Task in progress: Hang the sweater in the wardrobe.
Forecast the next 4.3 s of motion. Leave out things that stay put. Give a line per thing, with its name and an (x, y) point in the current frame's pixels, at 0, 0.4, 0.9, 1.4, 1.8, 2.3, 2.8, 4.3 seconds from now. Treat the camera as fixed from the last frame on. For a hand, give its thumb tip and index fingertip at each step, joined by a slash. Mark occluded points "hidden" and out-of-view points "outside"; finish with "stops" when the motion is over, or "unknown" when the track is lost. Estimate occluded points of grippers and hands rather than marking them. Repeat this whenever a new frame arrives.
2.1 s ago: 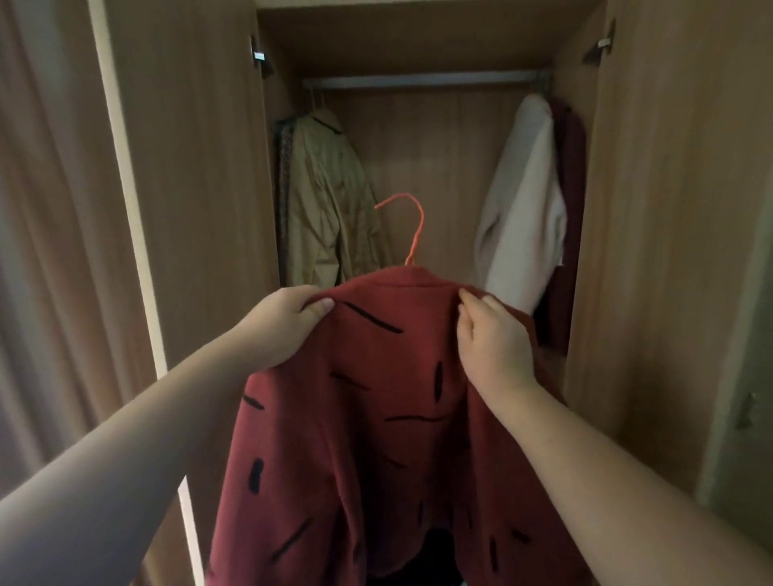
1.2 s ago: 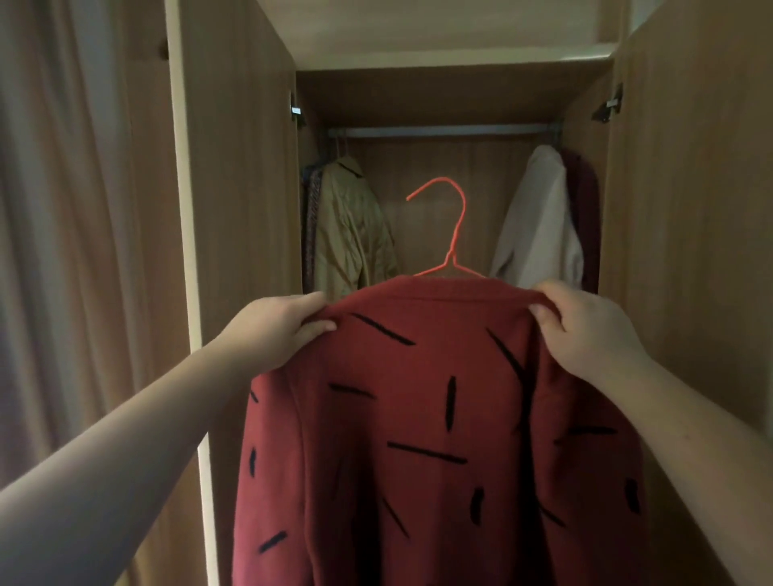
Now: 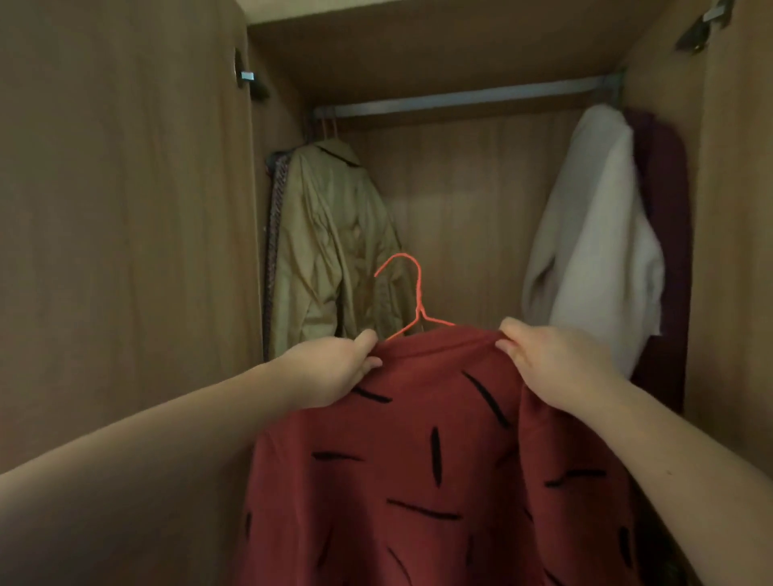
red sweater with black dashes on an orange hanger: (435, 477) (455, 401) (378, 392) (347, 374) (359, 346) (360, 293) (360, 230) (359, 232)
left hand: (380, 359)/(362, 351) (401, 289)/(391, 290) (391, 283)/(390, 306) (325, 287)/(311, 291) (313, 259)/(301, 265) (327, 224)/(310, 228) (334, 153)/(319, 155) (356, 224)/(362, 200)
right hand: (495, 340)/(513, 339) (475, 298)/(457, 323) (386, 295)/(383, 300) (343, 262)/(348, 266) (425, 238)/(410, 231) (402, 243)/(401, 241) (379, 178)/(388, 158) (358, 221)/(361, 201)

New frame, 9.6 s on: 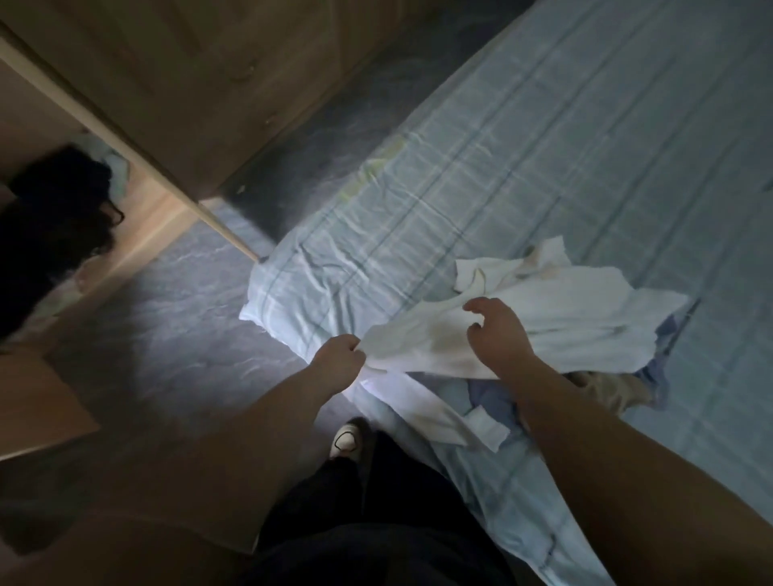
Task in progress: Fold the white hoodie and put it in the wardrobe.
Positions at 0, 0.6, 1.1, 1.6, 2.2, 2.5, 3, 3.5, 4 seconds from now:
white sweatshirt with dark flower emblem: (525, 324) (510, 324) (515, 330) (696, 426) hidden hidden hidden hidden outside
left hand: (357, 353)/(362, 356) (417, 317)/(415, 299) (427, 294)/(420, 292) (597, 282)/(627, 292) unknown
right hand: (476, 329)/(466, 311) (493, 281)/(487, 264) (551, 284)/(545, 278) outside unknown

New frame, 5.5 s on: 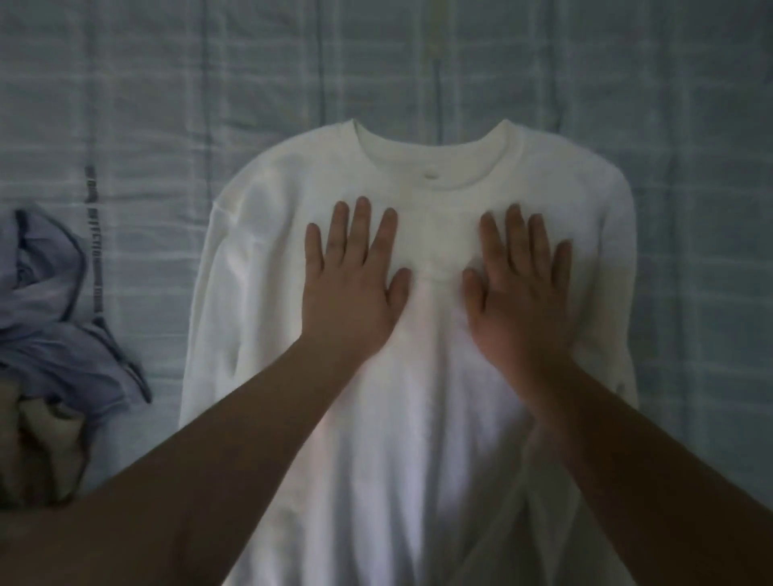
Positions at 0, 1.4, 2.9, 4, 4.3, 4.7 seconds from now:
white sweatshirt with dark flower emblem: (423, 387) (430, 426) (417, 436) (493, 462) (518, 449) (707, 521)
left hand: (400, 269)/(382, 216) outside outside outside outside outside
right hand: (475, 270)/(496, 218) outside outside outside outside outside

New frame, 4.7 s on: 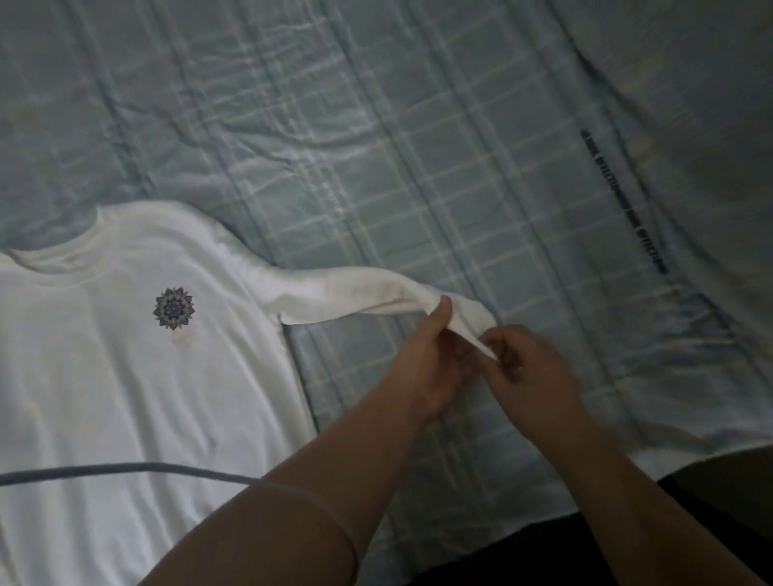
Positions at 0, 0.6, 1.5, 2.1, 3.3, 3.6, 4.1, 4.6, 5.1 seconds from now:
white sweatshirt with dark flower emblem: (121, 411) (140, 401) (149, 353) (161, 333) (122, 422) (131, 415) (130, 419) (134, 418) (94, 432)
left hand: (456, 303)/(480, 319) (466, 340)/(488, 323) (421, 280)/(439, 276) (447, 219)/(454, 213) (164, 305)/(165, 289) (17, 356)/(16, 342) outside outside outside
right hand: (487, 358)/(483, 350) (517, 324)/(490, 313) (606, 278)/(603, 263) (594, 282)/(584, 295) (275, 308)/(277, 267) (178, 332)/(187, 289) (109, 364)/(111, 323) (96, 378)/(104, 337) outside

